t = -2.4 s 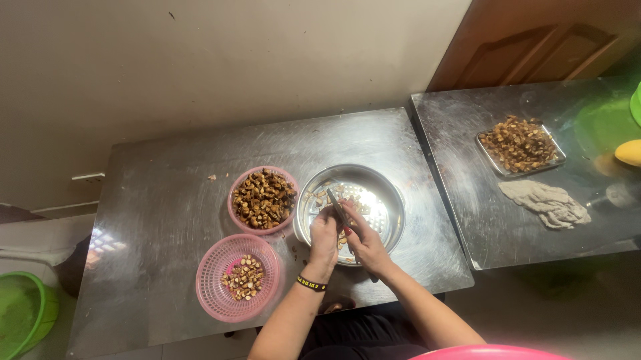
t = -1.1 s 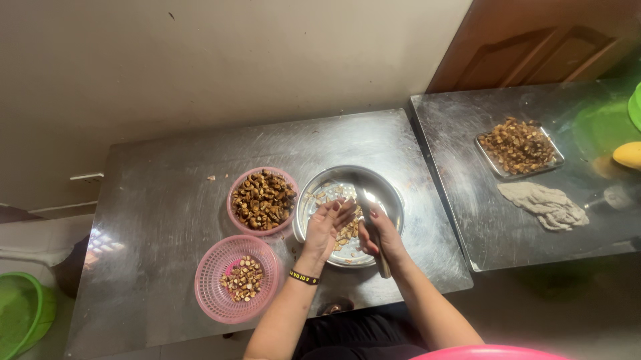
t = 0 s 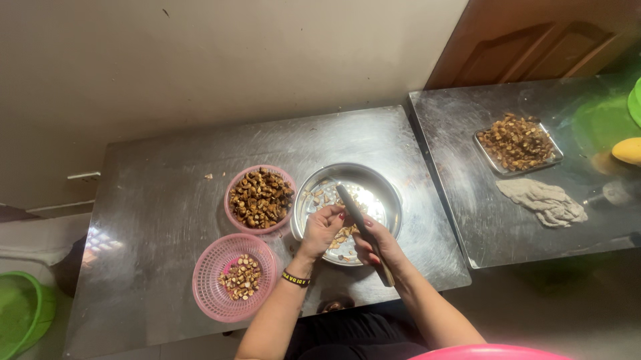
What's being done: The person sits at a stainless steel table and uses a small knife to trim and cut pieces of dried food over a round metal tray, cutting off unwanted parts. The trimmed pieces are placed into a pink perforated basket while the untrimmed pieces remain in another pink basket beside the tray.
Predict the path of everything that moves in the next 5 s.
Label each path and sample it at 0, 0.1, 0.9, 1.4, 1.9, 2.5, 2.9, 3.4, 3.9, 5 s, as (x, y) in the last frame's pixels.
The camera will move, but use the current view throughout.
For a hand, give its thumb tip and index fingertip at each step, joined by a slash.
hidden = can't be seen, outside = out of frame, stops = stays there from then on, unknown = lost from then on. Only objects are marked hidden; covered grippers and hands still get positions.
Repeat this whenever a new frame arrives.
small knife: (365, 233) (367, 234) (355, 230) (375, 229) (377, 233) (342, 247) (303, 250) (299, 249) (308, 247) (339, 227)
small brown dried food piece: hidden hidden hidden hidden hidden (259, 223) (277, 247) (285, 252) (282, 255) (326, 218)
left hand: (346, 212)/(353, 205) (344, 211)/(352, 204) (343, 208)/(352, 201) (347, 212)/(353, 200) (293, 207)/(293, 204) (263, 221)/(261, 212) (288, 245)/(293, 230) (291, 254)/(297, 242) (285, 258)/(287, 247) (330, 213)/(336, 202)
right hand: (365, 219)/(347, 217) (368, 221)/(350, 215) (351, 226)/(347, 202) (374, 215)/(362, 210) (371, 216)/(360, 210) (337, 238)/(326, 217) (305, 260)/(294, 230) (304, 260)/(293, 242) (306, 244)/(291, 234) (339, 235)/(336, 208)

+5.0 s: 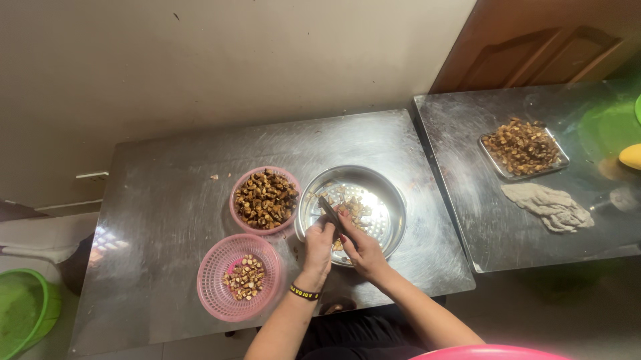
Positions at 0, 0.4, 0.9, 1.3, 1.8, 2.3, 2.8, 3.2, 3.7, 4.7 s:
small knife: (343, 229) (361, 235) (345, 228) (350, 227) (344, 226) (353, 227) (345, 226) (350, 226) (376, 233) (376, 230)
small brown dried food piece: (330, 220) (335, 214) (330, 219) (337, 216) (330, 218) (338, 215) (331, 216) (338, 215) (333, 209) (336, 209)
right hand: (342, 237)/(339, 210) (357, 222)/(349, 204) (345, 234)/(342, 204) (348, 224)/(343, 205) (344, 234)/(340, 205) (352, 220)/(342, 207) (345, 234)/(342, 206) (345, 224)/(341, 203) (366, 223)/(364, 197) (363, 217)/(365, 193)

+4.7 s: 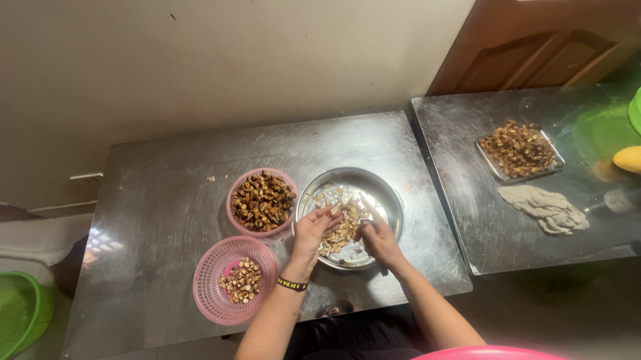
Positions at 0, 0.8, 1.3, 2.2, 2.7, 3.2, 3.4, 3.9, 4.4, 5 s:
small knife: (374, 232) (353, 236) (363, 236) (368, 233) (355, 238) (368, 233) (376, 233) (382, 234) (366, 234) (361, 236)
left hand: (331, 210)/(336, 204) (338, 217)/(343, 207) (330, 212)/(336, 205) (335, 216)/(340, 208) (334, 220)/(339, 209) (333, 211)/(338, 201) (332, 202)/(337, 195) (344, 202)/(343, 199) (354, 210)/(351, 197) (339, 210)/(339, 183)
right hand: (361, 220)/(363, 195) (346, 229)/(339, 210) (355, 228)/(348, 206) (366, 221)/(352, 206) (350, 236)/(345, 212) (365, 221)/(354, 201) (367, 207)/(364, 231) (377, 216)/(367, 203) (360, 219)/(349, 205) (357, 223)/(344, 206)

